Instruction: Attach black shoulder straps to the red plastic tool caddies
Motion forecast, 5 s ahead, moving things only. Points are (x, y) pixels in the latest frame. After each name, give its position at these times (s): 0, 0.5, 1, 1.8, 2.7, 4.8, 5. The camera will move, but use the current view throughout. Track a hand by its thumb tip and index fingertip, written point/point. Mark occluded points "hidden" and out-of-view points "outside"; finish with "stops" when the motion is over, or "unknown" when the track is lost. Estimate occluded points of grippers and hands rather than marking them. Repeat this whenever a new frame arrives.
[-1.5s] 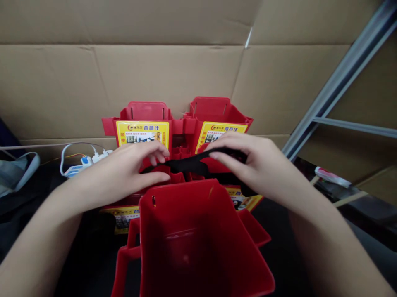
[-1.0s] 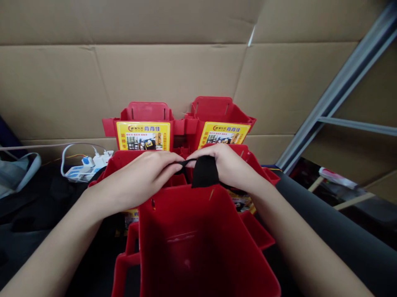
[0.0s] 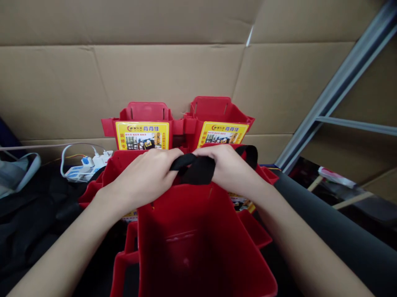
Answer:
black shoulder strap: (200, 169) (222, 141) (218, 144) (223, 184) (220, 183) (206, 206) (203, 205)
red plastic tool caddy: (197, 247) (197, 247) (197, 247) (183, 256) (184, 257) (196, 254) (194, 254)
left hand: (174, 163)/(182, 166) (177, 149)/(173, 158) (182, 161)/(172, 138) (171, 201)/(188, 190) (174, 201)/(189, 195) (197, 212)/(188, 200) (201, 214)/(187, 210)
right hand: (197, 164)/(191, 166) (229, 148)/(227, 145) (213, 152)/(220, 132) (221, 180)/(227, 174) (210, 193)/(204, 194) (220, 194)/(205, 187) (217, 195)/(208, 194)

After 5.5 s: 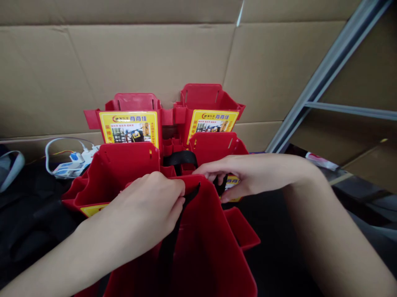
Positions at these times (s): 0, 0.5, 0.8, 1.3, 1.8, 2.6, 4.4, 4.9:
black shoulder strap: (191, 196) (188, 193) (189, 200) (190, 198) (200, 206) (206, 220) (231, 241) (183, 227)
left hand: (176, 197)/(175, 206) (174, 197)/(168, 209) (178, 198)/(170, 209) (176, 204)/(165, 217) (160, 246)/(161, 224) (192, 211)/(205, 212) (214, 232)/(231, 220) outside
right hand: (220, 196)/(191, 184) (198, 170)/(190, 173) (209, 187)/(190, 179) (199, 178)/(195, 187) (199, 163)/(193, 167) (208, 169)/(196, 175) (201, 184)/(199, 188) (200, 189)/(206, 188)

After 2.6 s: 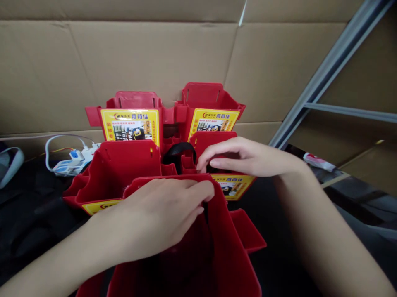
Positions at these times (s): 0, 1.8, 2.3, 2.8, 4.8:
black shoulder strap: (207, 217) (231, 237) (185, 223) (196, 211) (176, 251)
left hand: (193, 208)/(206, 209) (215, 227)/(231, 216) outside (153, 218)/(167, 217) (155, 201)/(183, 226)
right hand: (210, 167)/(197, 172) (202, 182)/(200, 186) (201, 187)/(206, 186) (205, 197)/(181, 160) (165, 183)/(152, 181)

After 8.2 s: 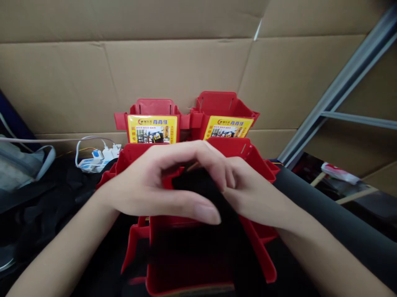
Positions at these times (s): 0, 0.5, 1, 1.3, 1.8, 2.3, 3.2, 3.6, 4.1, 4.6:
black shoulder strap: (223, 223) (182, 269) (179, 266) (175, 267) (171, 264) (176, 236) (162, 241) (175, 255) (192, 236) (188, 214)
red plastic tool caddy: (203, 234) (194, 234) (193, 234) (192, 235) (195, 238) (194, 240) (198, 236) (203, 246) (204, 245) (199, 240)
left hand: (220, 192)/(221, 178) (148, 178)/(165, 187) (147, 183)/(154, 196) (146, 183)/(153, 196) (152, 184)/(152, 194) (133, 152)/(136, 155) (157, 166)/(159, 171) (153, 150)/(162, 139) (157, 135)/(151, 137) (160, 170)/(174, 162)
right hand: (203, 178)/(194, 189) (173, 222)/(167, 233) (179, 214)/(180, 228) (180, 216)/(177, 227) (173, 212)/(174, 224) (178, 177)/(186, 188) (163, 161)/(171, 174) (163, 178)/(178, 182) (162, 167)/(180, 175) (167, 165)/(178, 172)

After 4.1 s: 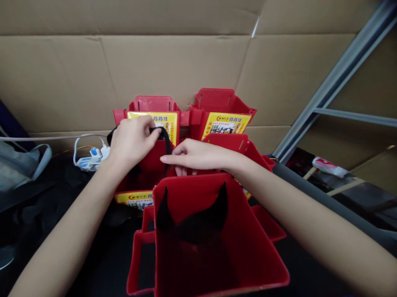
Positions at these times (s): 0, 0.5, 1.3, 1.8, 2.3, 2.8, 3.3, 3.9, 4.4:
black shoulder strap: (195, 229) (191, 208) (187, 198) (190, 193) (187, 204) (182, 197) (185, 200) (192, 211) (216, 240)
red plastic tool caddy: (210, 235) (203, 231) (205, 229) (205, 231) (205, 232) (203, 231) (208, 228) (211, 227) (214, 227)
left hand: (158, 132)/(152, 134) (163, 166)/(175, 158) (160, 169)/(161, 172) (145, 161)/(155, 163) (163, 194)/(169, 189) (178, 197)/(176, 191) (170, 201)/(182, 194) (169, 205)/(181, 205) (184, 228)/(213, 225)
right hand: (164, 163)/(182, 171) (169, 161)/(180, 167) (200, 198)/(174, 174) (207, 198)/(181, 176) (203, 204)/(194, 200) (195, 200)/(191, 203) (199, 196)/(195, 203) (204, 214)/(212, 222) (228, 247)/(209, 214)

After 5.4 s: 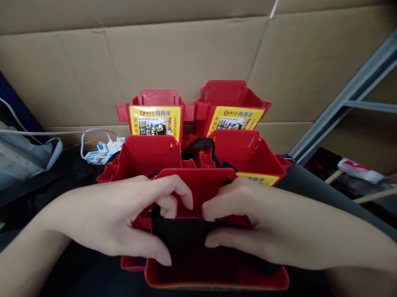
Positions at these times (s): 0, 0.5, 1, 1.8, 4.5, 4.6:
black shoulder strap: (189, 235) (183, 250) (205, 250) (212, 206) hidden hidden
left hand: (167, 241)/(187, 216) (108, 226)/(110, 206) (158, 207)/(168, 196) (163, 211)/(152, 213) unknown
right hand: (206, 237)/(212, 245) (231, 235)/(239, 244) (232, 258)/(207, 232) (248, 202)/(225, 184) (170, 180)/(164, 178) (169, 179)/(169, 179)

